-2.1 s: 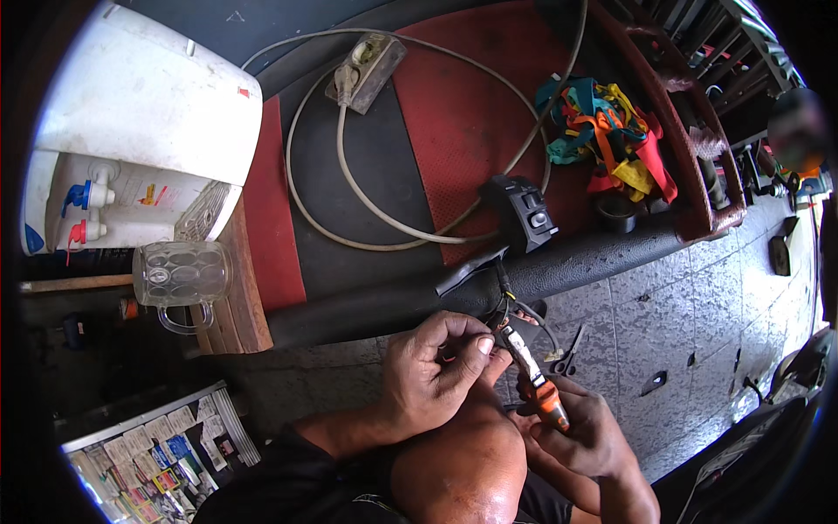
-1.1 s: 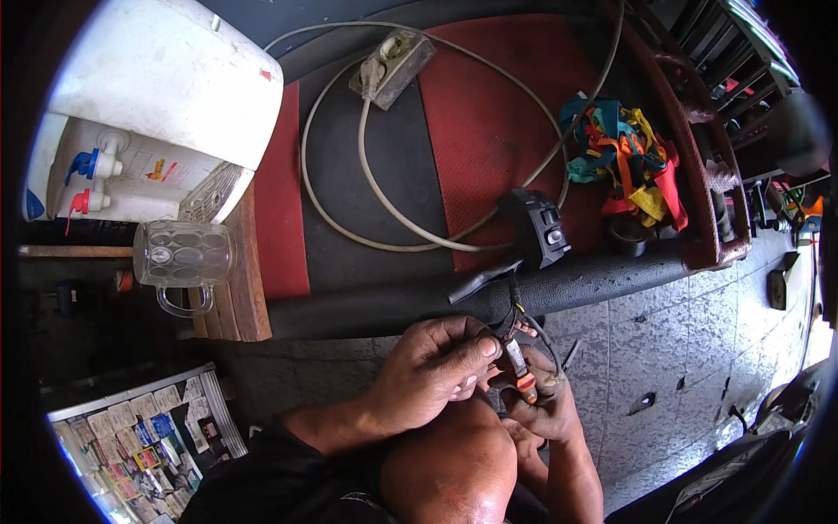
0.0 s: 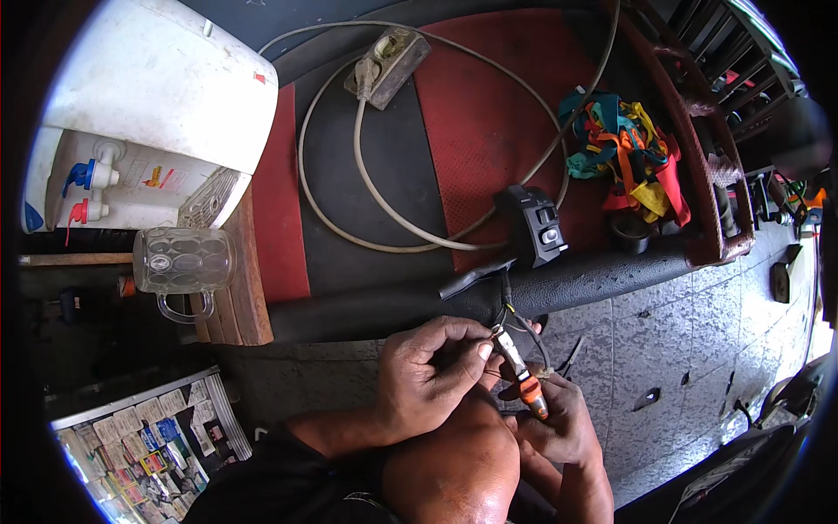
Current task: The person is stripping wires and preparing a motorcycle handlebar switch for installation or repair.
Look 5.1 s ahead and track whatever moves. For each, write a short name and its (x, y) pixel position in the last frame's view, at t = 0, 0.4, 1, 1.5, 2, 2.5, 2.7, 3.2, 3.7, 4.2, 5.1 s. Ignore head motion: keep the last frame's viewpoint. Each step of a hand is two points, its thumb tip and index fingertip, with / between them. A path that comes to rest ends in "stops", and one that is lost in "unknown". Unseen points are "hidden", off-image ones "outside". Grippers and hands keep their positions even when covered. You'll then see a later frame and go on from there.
orange-handled pliers: (522, 376) (522, 375) (538, 379) (521, 376) (521, 379) (519, 378) (522, 379) (522, 378) (535, 399) hidden hidden
left hand: (484, 346)/(485, 337) (485, 343)/(482, 339) (461, 346)/(465, 338) (472, 349)/(477, 328) (465, 346)/(468, 339) (470, 348)/(472, 339) (477, 351)/(475, 339) (476, 351)/(476, 339) (470, 353)/(470, 335) (453, 347)/(443, 339) (384, 348)/(405, 346)
right hand: (525, 426)/(506, 385) (524, 426)/(512, 386) (537, 423)/(533, 395) (529, 419)/(516, 384) (518, 424)/(534, 400) (516, 421)/(531, 399) (515, 426)/(520, 394) (519, 427)/(513, 391) (555, 443)/(544, 421) unknown

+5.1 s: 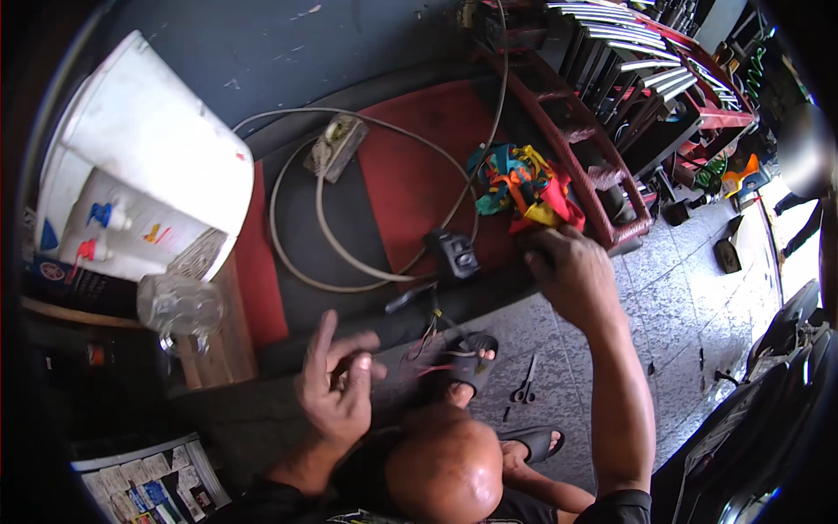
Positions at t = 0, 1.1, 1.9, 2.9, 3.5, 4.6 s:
black electrical tape roll: (536, 246) (473, 442) (451, 367) (402, 378) stops
black handlebar switch with wires: (453, 255) (453, 255) (454, 256) (410, 273) (406, 273) (384, 293)
left hand: (355, 359)/(371, 359) (454, 444)/(457, 423) (406, 341)/(403, 336) (381, 385)/(363, 363) (378, 369)/(374, 365) (382, 382)/(383, 383)
right hand: (541, 256)/(537, 242) (466, 459)/(470, 444) (474, 371)/(454, 371) (414, 382)/(413, 386) (391, 381)/(389, 373) (392, 389)/(394, 368)

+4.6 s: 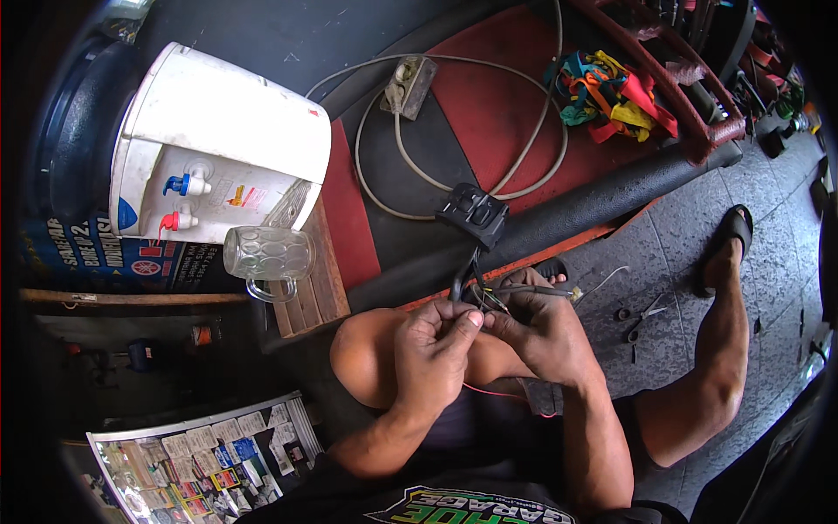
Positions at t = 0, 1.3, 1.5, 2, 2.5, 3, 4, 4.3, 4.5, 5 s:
black electrical tape roll: (495, 309) (479, 298) (479, 298) (453, 310) (456, 329) (456, 307) (472, 307) (466, 310) (463, 309) (479, 315)
black handlebar switch with wires: (473, 215) (442, 216) (441, 220) (455, 215) (463, 211) (477, 219) (484, 216) (471, 213) stops
left hand: (473, 313)/(475, 315) (450, 315)/(451, 305) (453, 321)/(453, 312) (434, 305)/(461, 314) (476, 333)/(458, 305) (458, 333)/(440, 310) (490, 326)/(463, 305) (453, 306)/(475, 307) (475, 311)/(488, 305) (452, 314)/(499, 297)
right hand: (484, 322)/(488, 299) (467, 318)/(471, 295) (475, 312)/(473, 292) (473, 307)/(471, 294) (478, 297)/(478, 294) (485, 297)/(488, 293) (494, 297)/(500, 293) (491, 299)/(494, 295) (495, 289)/(499, 287) (508, 295)/(524, 288)

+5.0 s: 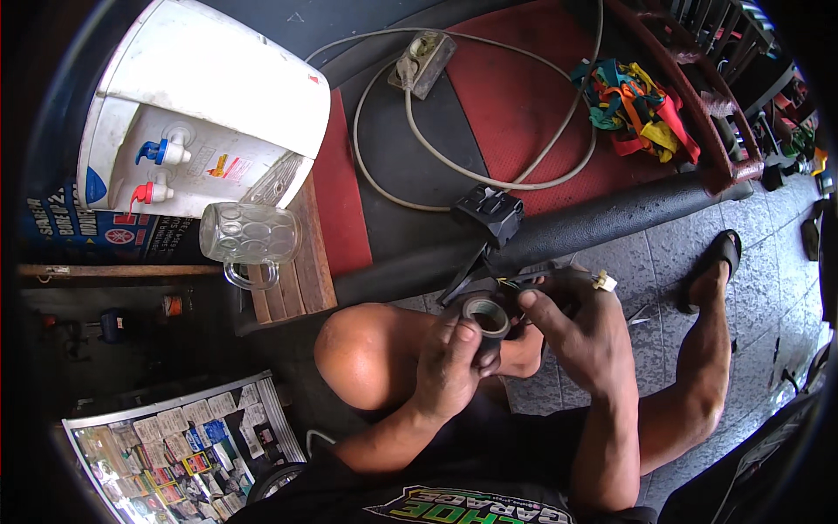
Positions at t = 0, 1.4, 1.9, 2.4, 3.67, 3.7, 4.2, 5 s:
black electrical tape roll: (483, 321) (541, 315) (540, 317) (540, 318) (541, 342) (539, 344) (523, 358) (504, 341)
left hand: (458, 321)/(502, 302) (513, 314)/(514, 317) (511, 312)/(512, 314) (493, 306)/(493, 305) (482, 310)/(478, 298) (474, 314)/(473, 302) (486, 312)/(503, 315) (468, 335)/(457, 321)
right hand: (518, 304)/(531, 296) (532, 343)/(534, 296) (529, 326)/(529, 317) (509, 326)/(523, 321) (503, 335)/(521, 334) (500, 337)/(518, 336) (495, 353)/(506, 348) (505, 359)/(519, 295)

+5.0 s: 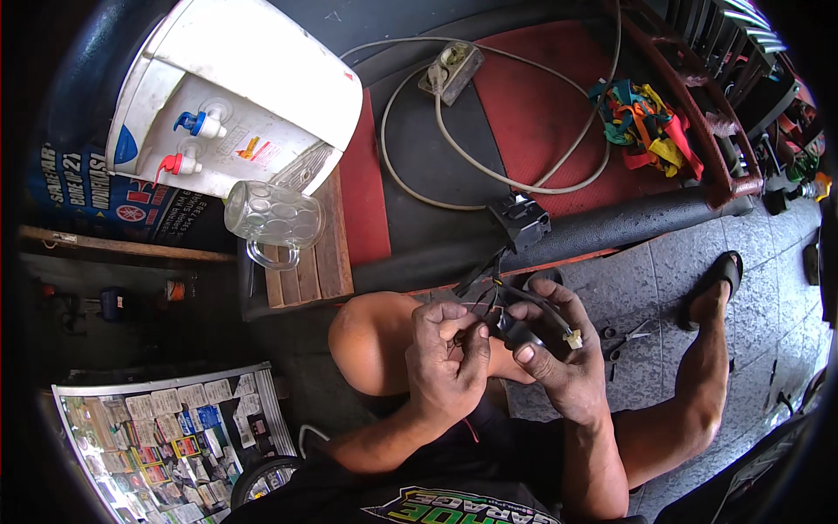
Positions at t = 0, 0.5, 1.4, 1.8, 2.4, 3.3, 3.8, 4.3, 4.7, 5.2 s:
black electrical tape roll: (516, 333) (506, 326) (488, 340) (498, 327) (487, 294) (493, 323) (497, 325) (494, 299) (481, 297) (515, 325)
black handlebar switch with wires: (520, 221) (520, 222) (514, 224) (512, 225) (548, 236) (548, 235) (549, 236) (546, 235) (551, 235) (524, 228)
left hand: (480, 328)/(470, 313) (482, 327)/(479, 310) (480, 319)/(477, 313) (482, 312)/(481, 308) (484, 324)/(483, 326) (477, 328)/(465, 325) (479, 327)/(482, 318) (482, 318)/(479, 317) (490, 322)/(492, 321) (487, 315)/(491, 299)
right hand: (517, 348)/(531, 291) (492, 344)/(519, 306) (494, 317)/(492, 302) (484, 339)/(485, 327) (498, 316)/(494, 307) (508, 338)/(503, 337) (511, 337)/(509, 338) (500, 327)/(501, 321) (501, 311)/(502, 294) (529, 302)/(520, 291)

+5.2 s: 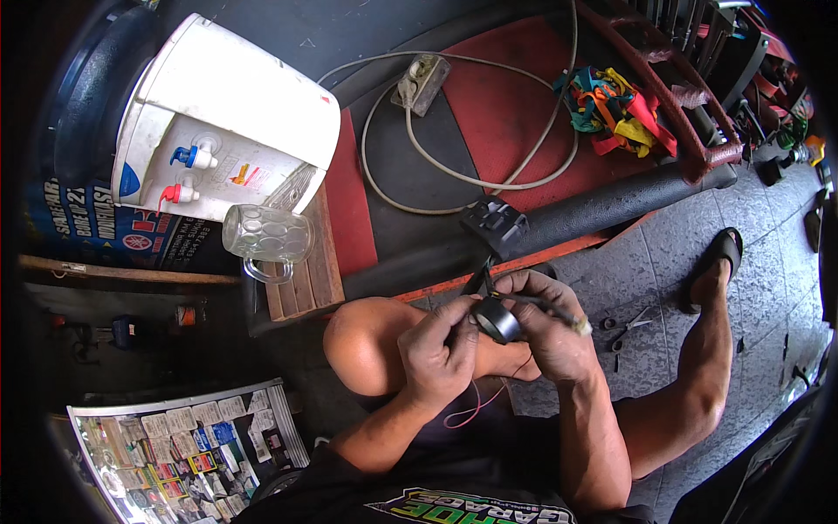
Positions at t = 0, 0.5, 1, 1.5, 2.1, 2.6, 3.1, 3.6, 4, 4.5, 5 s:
black electrical tape roll: (495, 320) (490, 322) (486, 324) (472, 310) (496, 345) (487, 314) (461, 306) (476, 323) (483, 297) (461, 294) (493, 311)
black handlebar switch with wires: (495, 225) (505, 217) (539, 223) (537, 219) (533, 234) (524, 225) (530, 224) (525, 224) (526, 224) (517, 224) (515, 218)
left hand: (468, 312)/(470, 296) (469, 315)/(467, 317) (461, 283)/(496, 306) (471, 319)/(447, 276) (482, 323)/(480, 322) (473, 316)/(468, 296) (463, 302)/(484, 301) (479, 324)/(475, 313) (471, 313)/(465, 313) (479, 310)/(485, 313) (475, 309)/(478, 291)
right hand: (505, 295)/(496, 286) (484, 311)/(481, 293) (492, 308)/(500, 299) (496, 299)/(508, 297) (494, 315)/(497, 312) (491, 318)/(487, 296) (487, 308)/(490, 309) (489, 305)/(490, 300) (486, 324)/(491, 305) (492, 300)/(489, 290) (495, 322)/(493, 290)

